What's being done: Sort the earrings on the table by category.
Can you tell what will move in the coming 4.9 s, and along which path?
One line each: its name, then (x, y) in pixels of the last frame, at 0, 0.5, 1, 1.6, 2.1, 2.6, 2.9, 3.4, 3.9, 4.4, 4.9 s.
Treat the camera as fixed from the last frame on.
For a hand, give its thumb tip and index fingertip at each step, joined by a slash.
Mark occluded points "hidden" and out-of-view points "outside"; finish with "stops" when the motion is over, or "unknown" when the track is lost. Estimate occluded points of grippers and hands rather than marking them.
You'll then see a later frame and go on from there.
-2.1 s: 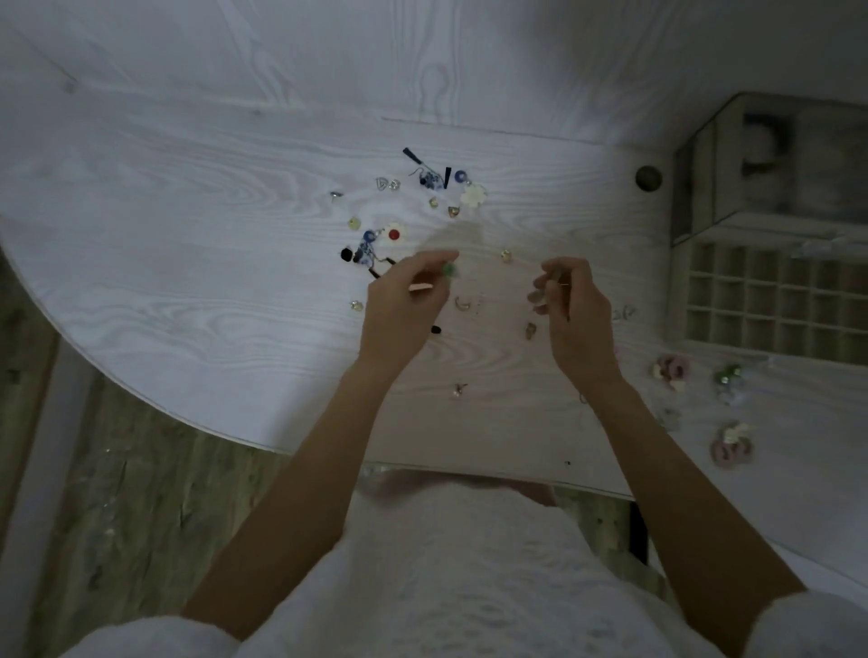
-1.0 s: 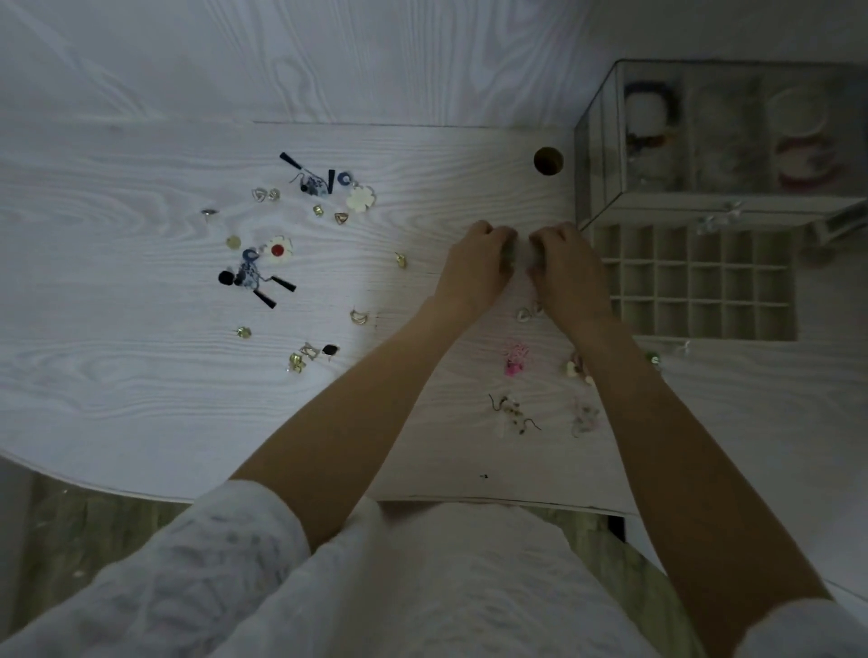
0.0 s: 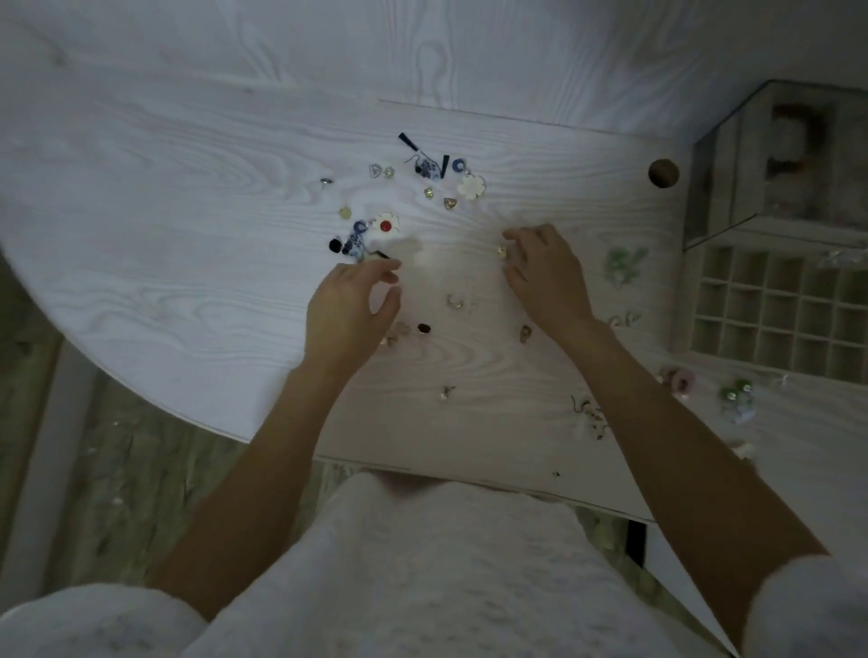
white flower earring with red center and blue bead: (381, 225) (381, 225) (394, 225) (417, 239) (567, 236) (560, 259) (569, 247) stops
white flower earring with blue bead: (469, 182) (469, 182) (470, 180) (539, 256) (589, 272) (581, 266) (586, 254) stops
blue earring with black tassels: (357, 247) (357, 247) (357, 247) (357, 247) (357, 247) (357, 247) (357, 247) (357, 247) (354, 242) (356, 242) (484, 245)
blue earring with black tassels: (427, 164) (427, 164) (427, 164) (427, 164) (427, 164) (427, 164) (427, 164) (427, 164) (421, 161) (470, 175) (596, 292)
left hand: (395, 285)/(394, 264) (354, 265)/(347, 242) (383, 231)/(379, 221) (410, 234)/(409, 219) (560, 227)/(555, 222) (533, 263)/(552, 236) (555, 255)/(561, 233) (372, 259)/(369, 222) (361, 253)/(357, 228) (348, 240)/(354, 238) (485, 228)/(494, 214)
right hand: (513, 261)/(509, 235) (464, 256)/(459, 249) (477, 199)/(468, 196) (545, 256)/(544, 252) (600, 266)/(600, 260) (583, 276)/(589, 243) (589, 267)/(590, 234) (458, 206)/(453, 188) (431, 158)/(432, 147) (457, 164)/(459, 166) (600, 280)/(595, 278)

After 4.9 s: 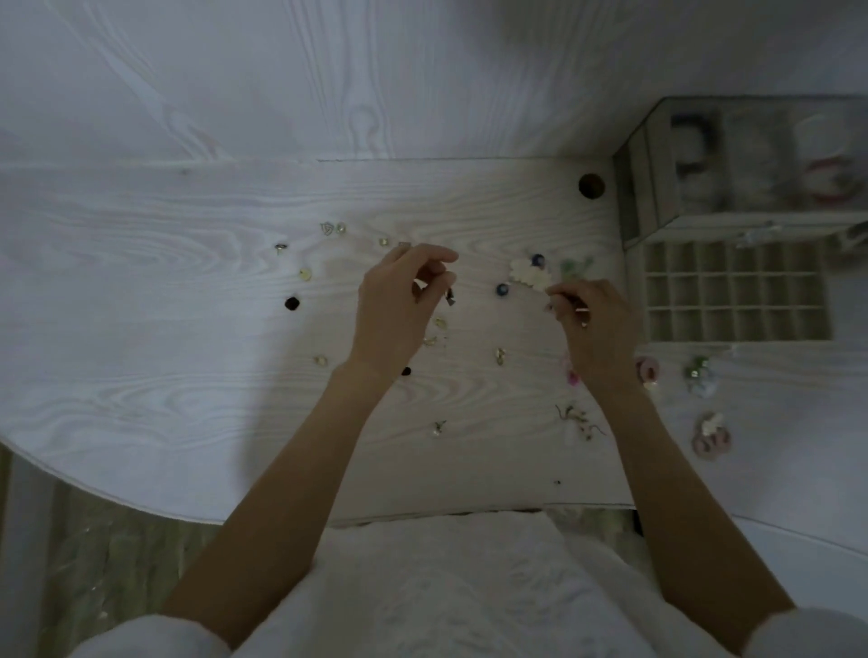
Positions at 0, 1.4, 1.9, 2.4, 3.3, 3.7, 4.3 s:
blue earring with black tassels: (448, 290) (524, 315) (514, 319) stops
blue earring with black tassels: (556, 307) (533, 320) stops
gold ornate earring: (500, 355) (500, 355) (500, 355) (457, 348) (456, 360) hidden hidden
left hand: (444, 271)/(450, 257) (517, 317)/(520, 300) (457, 336)/(462, 329) (398, 384)/(389, 360) (427, 350)/(420, 349) (415, 353)/(400, 345) (434, 323)/(429, 318)
right hand: (558, 295)/(552, 293) (538, 326)/(533, 305) (532, 348)/(525, 334) (462, 349)/(457, 344) (470, 374)/(469, 356) (457, 365)/(453, 366) (486, 369)/(488, 369)

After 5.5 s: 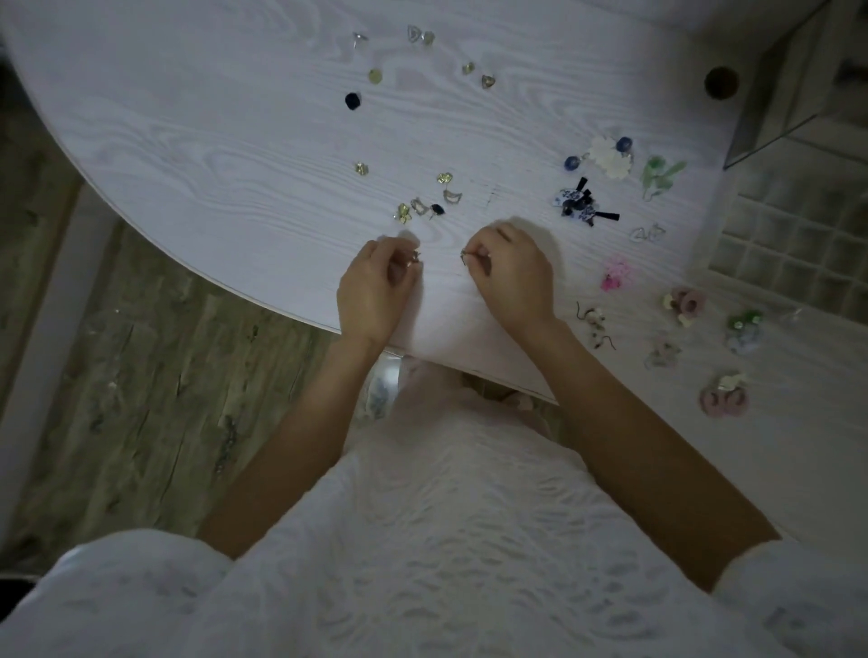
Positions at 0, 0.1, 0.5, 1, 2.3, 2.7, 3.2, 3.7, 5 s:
gold ornate earring: (464, 254) (460, 241) (453, 238) (445, 235) stops
gold flower stud: (415, 256) (409, 258) (414, 261) (421, 264) (558, 256) stops
gold flower stud: (403, 214) (403, 214) (403, 210) (519, 266) (567, 260) hidden hidden hidden (566, 258)
small silver stud: (359, 39) (359, 39) (359, 39) (359, 39) (359, 39) (359, 39) (361, 44) (363, 49) (375, 121)
silvery heart earring: (415, 34) (415, 34) (415, 34) (415, 34) (415, 34) (415, 34) (415, 34) hidden (466, 196)
left hand: (417, 265)/(414, 250) (411, 263)/(405, 249) (390, 261)/(394, 250) (412, 261)/(414, 264) (541, 248)/(550, 231) (374, 186)/(382, 179) (363, 42)/(364, 20) (362, 53)/(369, 50) (417, 200)/(421, 200)
right hand: (470, 253)/(472, 256) (465, 240)/(466, 242) (402, 208)/(398, 197) (519, 267)/(518, 266) (580, 268)/(585, 241) (504, 216)/(496, 195) (448, 56)/(441, 33) (416, 76)/(417, 85) (469, 189)/(472, 192)

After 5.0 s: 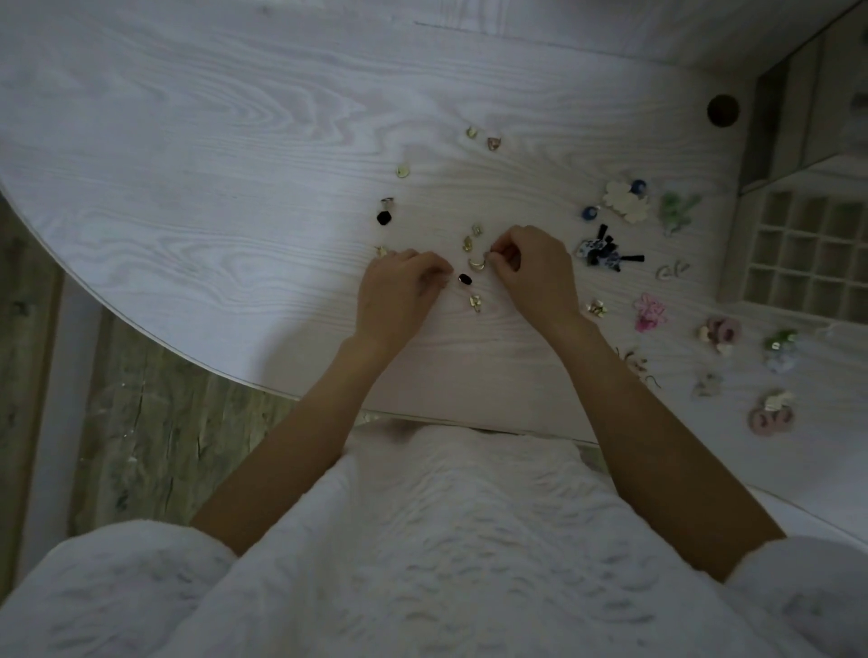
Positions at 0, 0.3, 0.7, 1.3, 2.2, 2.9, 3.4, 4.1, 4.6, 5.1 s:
silvery heart earring: (488, 258) (493, 259) (503, 252) (503, 252) (503, 252) (503, 252) hidden hidden (563, 350) (589, 376)
gold heart earring: (494, 142) (494, 142) (494, 142) (494, 142) (494, 142) (494, 142) (494, 142) (499, 139) (539, 325) (551, 364)
gold crescent earring: (476, 265) (476, 265) (476, 265) (526, 298) (604, 350) (589, 342) stops
gold crescent earring: hidden (434, 277) (454, 278) (453, 275) (552, 339) hidden hidden hidden hidden (581, 337)
left hand: (443, 274)/(446, 272) (431, 263)/(434, 251) (429, 270)/(440, 249) (454, 282)/(451, 264) (545, 346)/(551, 325) (549, 325)/(552, 312) (410, 245)/(409, 227) (496, 134)/(491, 138) (541, 323)/(536, 321) (547, 376)/(561, 354)
right hand: (492, 254)/(495, 255) (504, 259)/(504, 257) (498, 261)/(498, 242) (478, 268)/(476, 266) (611, 352)/(625, 340) (595, 332)/(604, 317) (514, 229)/(511, 233) (517, 230)/(517, 228) (563, 353)/(570, 349) (599, 380)/(605, 373)

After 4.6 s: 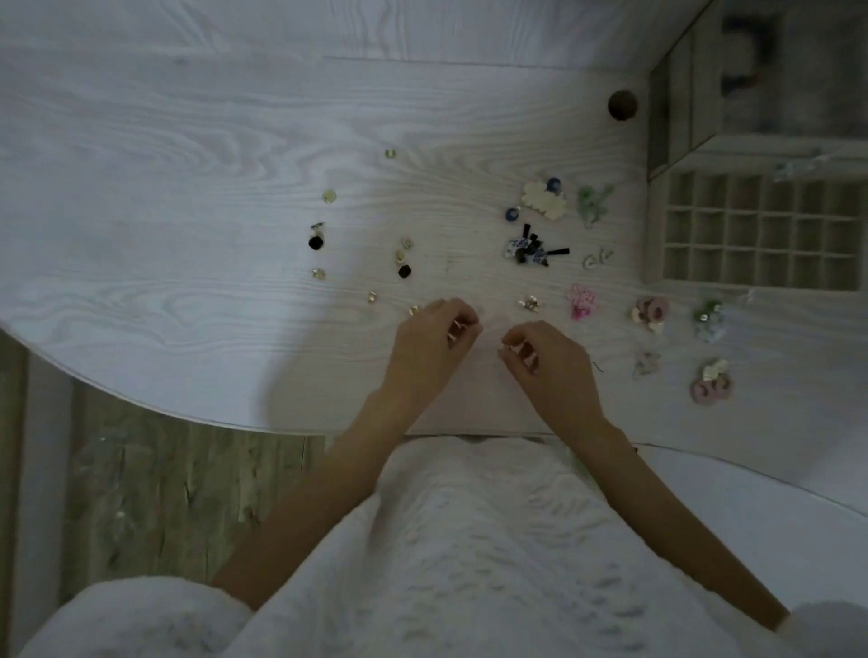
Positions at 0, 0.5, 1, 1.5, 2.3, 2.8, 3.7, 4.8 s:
silvery heart earring: (503, 347) (534, 370) (516, 371) stops
gold heart earring: (475, 327) (494, 362) (508, 370) stops
small gold stud: (391, 152) (391, 152) (391, 152) (391, 152) hidden hidden hidden (538, 400)
small gold stud: (400, 256) (400, 256) (400, 256) (400, 256) (400, 256) (404, 251) hidden (505, 392)
left hand: (475, 324)/(471, 323) (492, 375)/(502, 351) (500, 376)/(510, 354) (301, 273)/(307, 263) (338, 227)/(336, 215) (398, 247)/(408, 236) (353, 277)/(354, 274) (491, 394)/(500, 391)
right hand: (503, 350)/(508, 346) (543, 372)/(548, 365) (524, 374)/(524, 366) (439, 264)/(431, 239) (415, 211)/(410, 211) (442, 255)/(440, 252) (444, 284)/(441, 279) (541, 406)/(539, 400)

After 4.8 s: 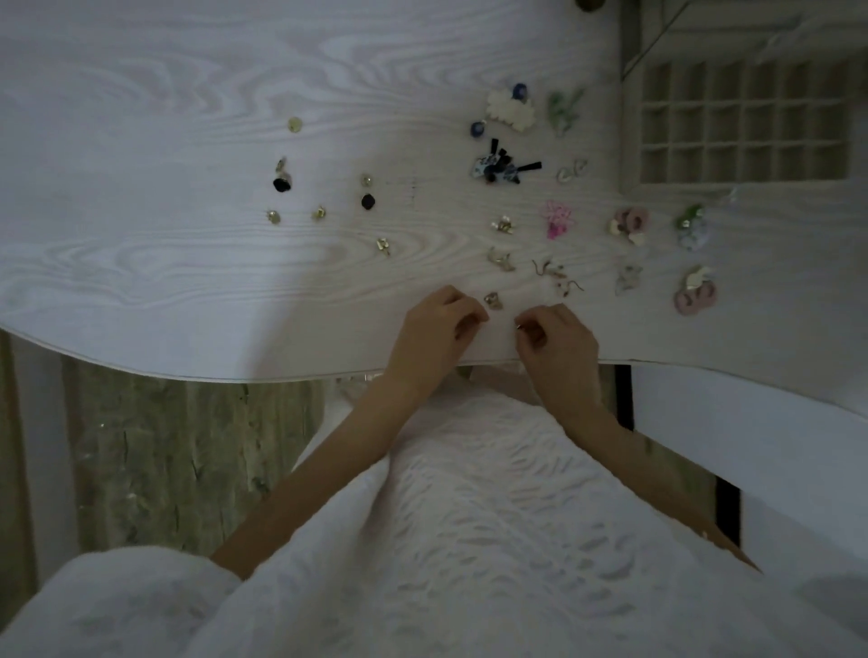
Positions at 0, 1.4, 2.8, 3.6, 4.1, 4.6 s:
small gold stud: (518, 326) (486, 324) stops
black square stud: (282, 185) (282, 185) (424, 151) (432, 142) (437, 136) (437, 136)
black square stud: (368, 201) (366, 200) (446, 157) (445, 145) (445, 137) (445, 137)
left hand: (470, 323)/(479, 320) (267, 191)/(260, 168) (413, 147)/(423, 142) (281, 168)/(280, 155) (279, 158)/(275, 144) (298, 166)/(288, 169)
right hand: (523, 332)/(520, 326) (369, 202)/(363, 186) (452, 150)/(455, 144) (396, 146)/(383, 130) (317, 137)/(319, 144) (411, 164)/(409, 167)

